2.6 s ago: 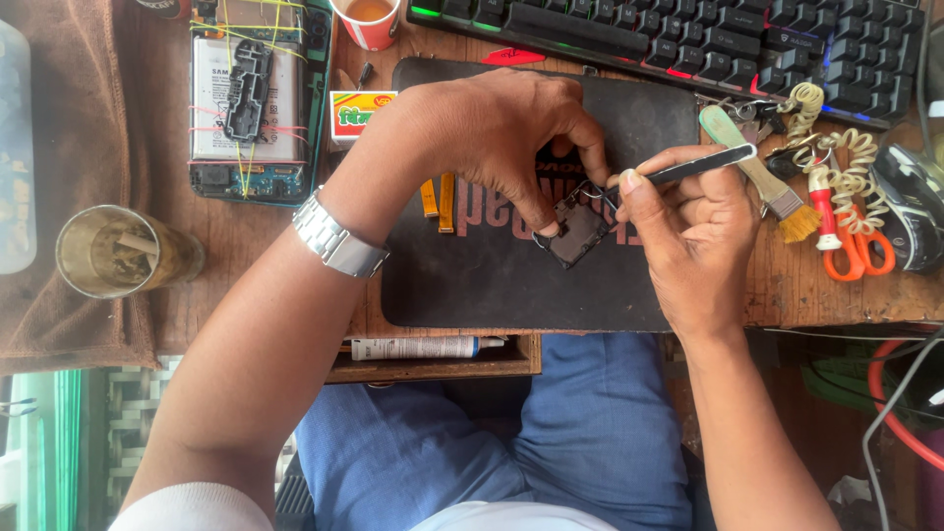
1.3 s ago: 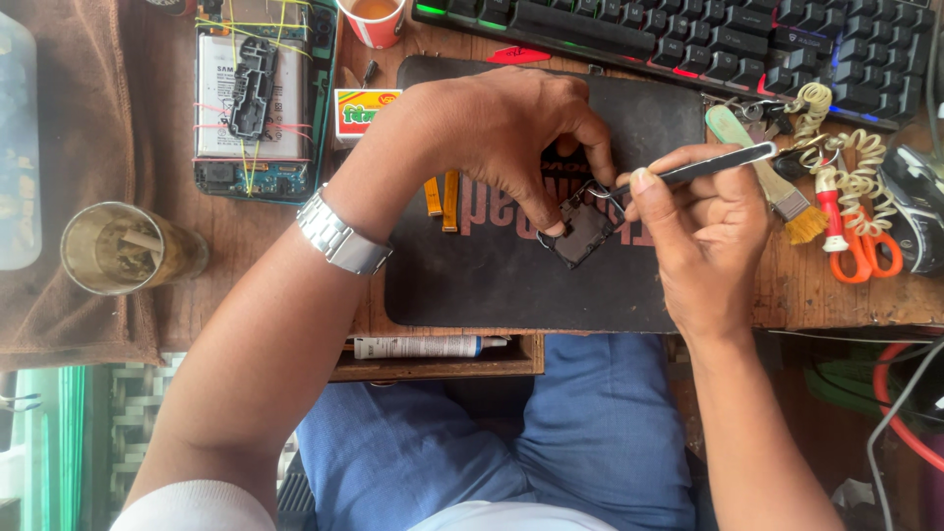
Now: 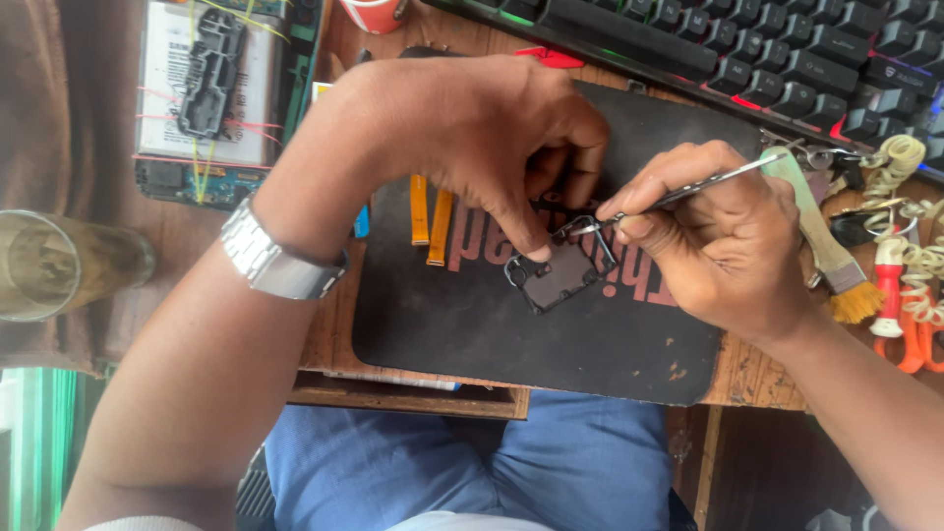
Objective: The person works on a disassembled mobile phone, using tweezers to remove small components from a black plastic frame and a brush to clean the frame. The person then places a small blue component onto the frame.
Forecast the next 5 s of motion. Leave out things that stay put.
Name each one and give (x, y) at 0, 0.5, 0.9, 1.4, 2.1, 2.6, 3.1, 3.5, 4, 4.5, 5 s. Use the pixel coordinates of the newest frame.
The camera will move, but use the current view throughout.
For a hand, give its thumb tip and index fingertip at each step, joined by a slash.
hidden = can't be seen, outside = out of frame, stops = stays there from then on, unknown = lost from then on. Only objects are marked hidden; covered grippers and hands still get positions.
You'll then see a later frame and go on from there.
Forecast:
black curved-tip tweezers: (679, 193) (671, 207) (662, 211) (658, 210) (655, 209) (659, 208) (659, 206) (658, 206) (669, 201) stops
left hand: (533, 259)/(565, 209) (532, 250)/(551, 226) (532, 249)/(543, 225) (532, 249)/(542, 228) stops
right hand: (626, 216)/(644, 194) (618, 218)/(629, 204) (619, 215)/(623, 211) (617, 216)/(621, 210) (615, 218)/(622, 212) (613, 217)/(620, 211) (613, 217)/(621, 211) (609, 219)/(620, 210) (616, 215)/(628, 204) stops

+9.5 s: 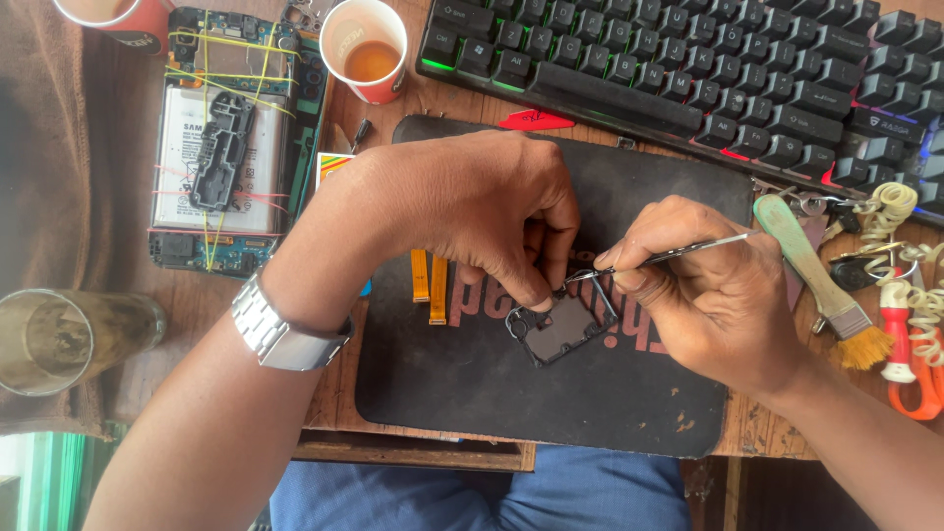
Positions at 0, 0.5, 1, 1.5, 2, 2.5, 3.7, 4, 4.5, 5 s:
green-handled brush with yellow bristles: (819, 277) (819, 277) (819, 277) (819, 277) (819, 277) (819, 277) (827, 297) outside (682, 339) (663, 329)
small black plastic phone frame: (561, 323) (560, 324) (560, 324) (561, 323) (560, 324) (560, 322) (549, 341) stops
left hand: (535, 307)/(542, 288) (535, 310)/(542, 290) (535, 309)/(545, 289) (532, 309)/(542, 289) (533, 310)/(544, 290) (532, 310)/(544, 289) (540, 325)/(537, 303) (530, 322)/(546, 304) (520, 320)/(520, 293) (522, 323)/(527, 293)
right hand: (614, 267)/(626, 260) (613, 271)/(628, 262) (610, 270)/(617, 269) (609, 271)/(620, 267) (607, 272)/(617, 270) (609, 273)/(620, 270) (836, 327)/(879, 285) (862, 320)/(886, 324) (616, 305)/(602, 296) (618, 298)/(595, 298)

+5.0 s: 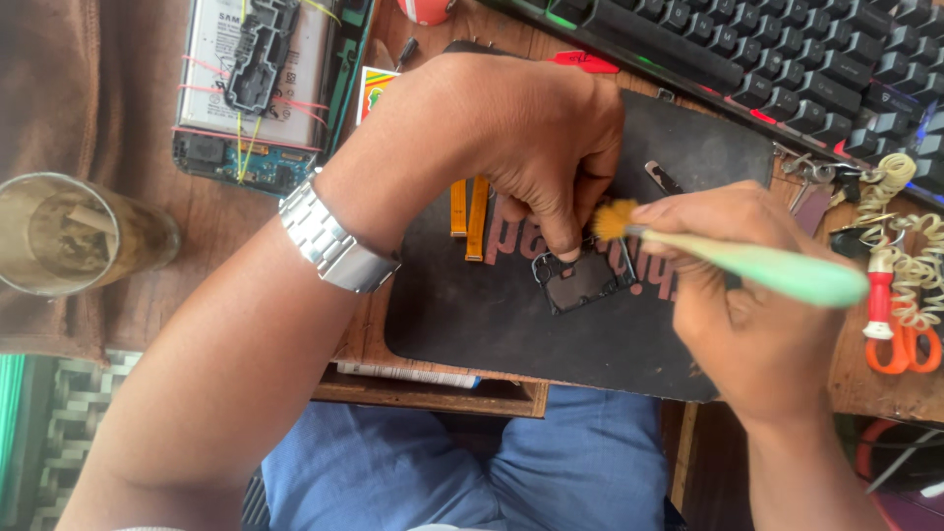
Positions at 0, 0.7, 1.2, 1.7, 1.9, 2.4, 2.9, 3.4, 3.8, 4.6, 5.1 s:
black curved-tip tweezers: (667, 181) (667, 181) (667, 181) (667, 181) (696, 224) (825, 136) (773, 216) (768, 319) (778, 315) (693, 292) (694, 292)
green-handled brush with yellow bristles: (723, 254) (706, 245) (932, 249) (885, 266) stops
left hand: (561, 260)/(564, 233) (557, 258)/(560, 232) (570, 262)/(556, 242) (569, 264)/(565, 238) (562, 259)/(562, 235) (562, 259)/(563, 235) (563, 257)/(557, 234) (553, 272)/(592, 226) (529, 266)/(625, 219) (538, 277)/(627, 216) (541, 278)/(623, 218)
right hand: (664, 235)/(647, 231) (674, 231)/(664, 229) (892, 293)/(919, 266) (702, 277)/(759, 204) (707, 265)/(744, 236) (755, 205)/(770, 188) (680, 261)/(744, 192) (717, 300)/(747, 278) (754, 318)/(775, 296) (660, 273)/(666, 253) (661, 273)/(668, 249)

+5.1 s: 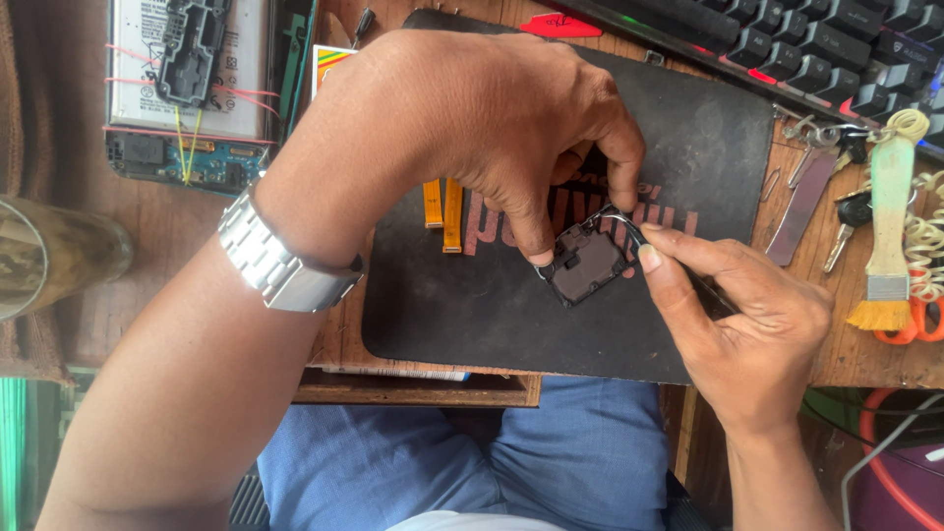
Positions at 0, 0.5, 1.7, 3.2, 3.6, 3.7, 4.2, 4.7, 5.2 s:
black curved-tip tweezers: (686, 271) (689, 275) (683, 278) (699, 294) (639, 304) stops
left hand: (526, 263)/(610, 195) (525, 263)/(612, 200) (525, 263)/(611, 191) (501, 272)/(628, 189) (513, 265)/(629, 212) stops
right hand: (652, 251)/(659, 226) (652, 250)/(658, 224) (644, 256)/(652, 230) (663, 268)/(668, 245) (602, 284)/(610, 253) (601, 286)/(606, 254) stops

